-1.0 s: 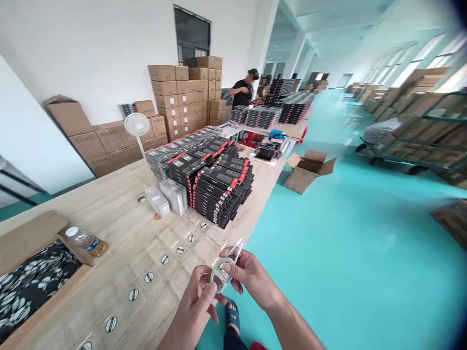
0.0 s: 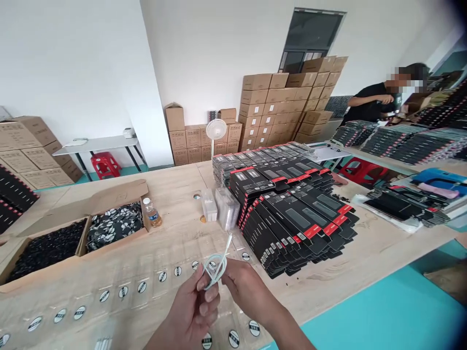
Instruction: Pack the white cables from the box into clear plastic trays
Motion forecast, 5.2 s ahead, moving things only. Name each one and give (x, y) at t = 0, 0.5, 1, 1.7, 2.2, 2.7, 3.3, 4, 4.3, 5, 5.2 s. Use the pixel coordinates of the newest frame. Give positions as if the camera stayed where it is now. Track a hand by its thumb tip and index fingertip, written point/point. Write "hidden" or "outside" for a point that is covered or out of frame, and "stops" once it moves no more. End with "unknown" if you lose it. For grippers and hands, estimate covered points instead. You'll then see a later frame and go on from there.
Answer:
coiled white cable: (216, 267) (194, 270) (194, 255) (231, 274) (256, 316) (244, 309) (218, 283) (221, 281) (218, 295) (193, 302) (194, 282)
clear plastic tray with round sticker: (207, 331) (207, 331) (207, 331) (207, 331) (207, 331) (205, 320) (201, 300) (198, 290) (198, 293) (187, 286) (188, 288)
left hand: (202, 262)/(202, 287) (188, 262)/(188, 285) (184, 262)/(186, 282) (209, 293)/(216, 296) (206, 327)/outside (199, 323)/(190, 339) (190, 302)/(185, 315) (188, 277)/(190, 272) (188, 276)/(190, 269) (182, 273)/(180, 280) (182, 269)/(180, 278)
right hand: (223, 269)/(220, 283) (200, 260)/(198, 256) (201, 248)/(208, 229) (231, 257)/(223, 260) (253, 288)/(247, 294) (238, 287)/(236, 297) (205, 282)/(211, 283) (212, 265)/(216, 278) (212, 268)/(211, 286) (188, 277)/(186, 292) (187, 282)/(190, 291)

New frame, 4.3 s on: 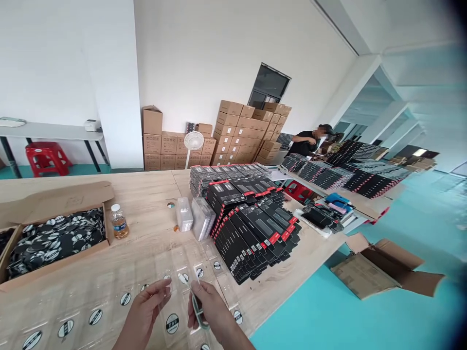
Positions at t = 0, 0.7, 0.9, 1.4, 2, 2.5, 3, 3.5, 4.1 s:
coiled white cable: (197, 304) (173, 316) (174, 294) (178, 312) (166, 312) (158, 313) (159, 299) (165, 294) (163, 299)
clear plastic tray with round sticker: (174, 306) (161, 303) (161, 306) (163, 307) (158, 305) (154, 307) (153, 295) (157, 291) (157, 294)
left hand: (166, 289)/(167, 281) (163, 286)/(160, 294) (161, 281)/(157, 292) (161, 286)/(146, 266) (158, 277)/(153, 285) (149, 274)/(145, 283) (153, 269)/(147, 271) (156, 266)/(151, 264) (155, 269)/(151, 267)
right hand: (192, 276)/(189, 296) (168, 290)/(164, 306) (166, 295)/(169, 305) (168, 291)/(170, 302) (155, 292)/(159, 305) (152, 295)/(155, 305) (158, 282)/(159, 286) (168, 275)/(164, 279) (165, 278)/(167, 287)

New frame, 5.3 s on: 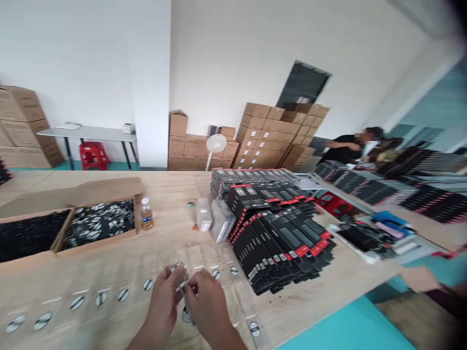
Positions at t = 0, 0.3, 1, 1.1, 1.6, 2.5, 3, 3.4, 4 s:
coiled white cable: (184, 294) (183, 288) (184, 281) (180, 281) (180, 283) (184, 302) (178, 294) (181, 287) (179, 284)
clear plastic tray with round sticker: (181, 288) (181, 284) (182, 278) (178, 278) (177, 280) (184, 298) (177, 291) (180, 284) (179, 280)
left hand: (185, 263)/(181, 267) (183, 266)/(180, 265) (170, 251)/(169, 253) (169, 250)/(169, 252) (167, 251)/(167, 253) (178, 267)/(180, 269) (173, 259)/(173, 259) (176, 258)/(175, 254) (179, 273)/(175, 248)
right hand: (191, 285)/(189, 289) (190, 295)/(187, 290) (191, 289)/(191, 286) (191, 288)/(191, 285) (188, 291)/(190, 274) (187, 289)/(184, 266) (182, 290)/(181, 266) (184, 282)/(181, 263) (181, 292)/(186, 261)

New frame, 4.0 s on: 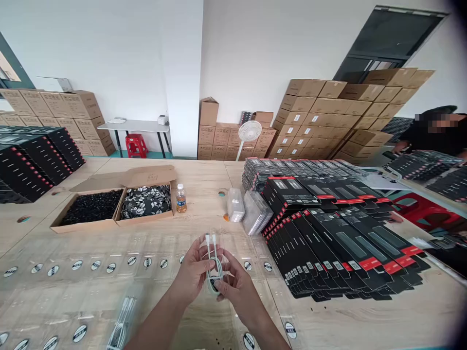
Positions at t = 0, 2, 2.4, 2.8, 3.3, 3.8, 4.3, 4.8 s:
coiled white cable: hidden hidden hidden hidden hidden hidden outside (348, 344)
left hand: (214, 260)/(209, 236) outside unknown

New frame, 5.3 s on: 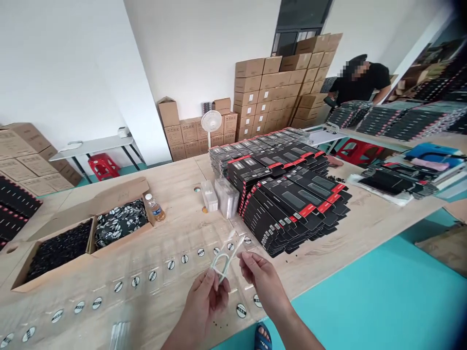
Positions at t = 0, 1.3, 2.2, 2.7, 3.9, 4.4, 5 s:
coiled white cable: (222, 263) (187, 261) (218, 258) (204, 257) (205, 270) (193, 260) (193, 276)
clear plastic tray with round sticker: (183, 250) (183, 250) (183, 250) (182, 250) (189, 262) (189, 260) (189, 268)
left hand: (214, 269)/(217, 291) (183, 250)/(185, 270) (188, 276)/(191, 271) (185, 273)/(193, 273) (179, 251)/(181, 248) (180, 248)/(180, 255) (180, 255)/(179, 252)
right hand: (241, 252)/(236, 261) (193, 245)/(190, 246) (213, 244)/(211, 247) (196, 254)/(200, 255) (195, 249)/(197, 261) (186, 260)/(189, 267) (183, 261)/(187, 271)

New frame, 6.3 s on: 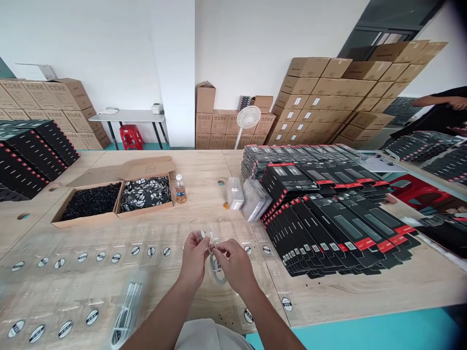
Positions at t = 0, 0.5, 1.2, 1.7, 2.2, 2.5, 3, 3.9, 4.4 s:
coiled white cable: (216, 264) (220, 264) (217, 260) (212, 252) (213, 247) (207, 248) (209, 251) (212, 260) (218, 258)
clear plastic tray with round sticker: (214, 257) (216, 256) (214, 254) (209, 249) (210, 244) (205, 245) (207, 248) (210, 256) (218, 253)
left hand: (211, 235)/(205, 235) (213, 238)/(208, 231) (219, 242)/(215, 239) (210, 231)/(205, 235) (203, 226)/(199, 229) (196, 225)/(192, 229) (199, 227)/(196, 229) (210, 237)/(207, 232) (218, 249)/(211, 232)
right hand: (217, 247)/(215, 253) (220, 245)/(218, 254) (224, 251)/(220, 255) (220, 258)/(218, 258) (220, 257)/(219, 259) (216, 261)/(213, 260) (208, 261)/(215, 262) (212, 258)/(213, 258) (219, 256)/(220, 258)

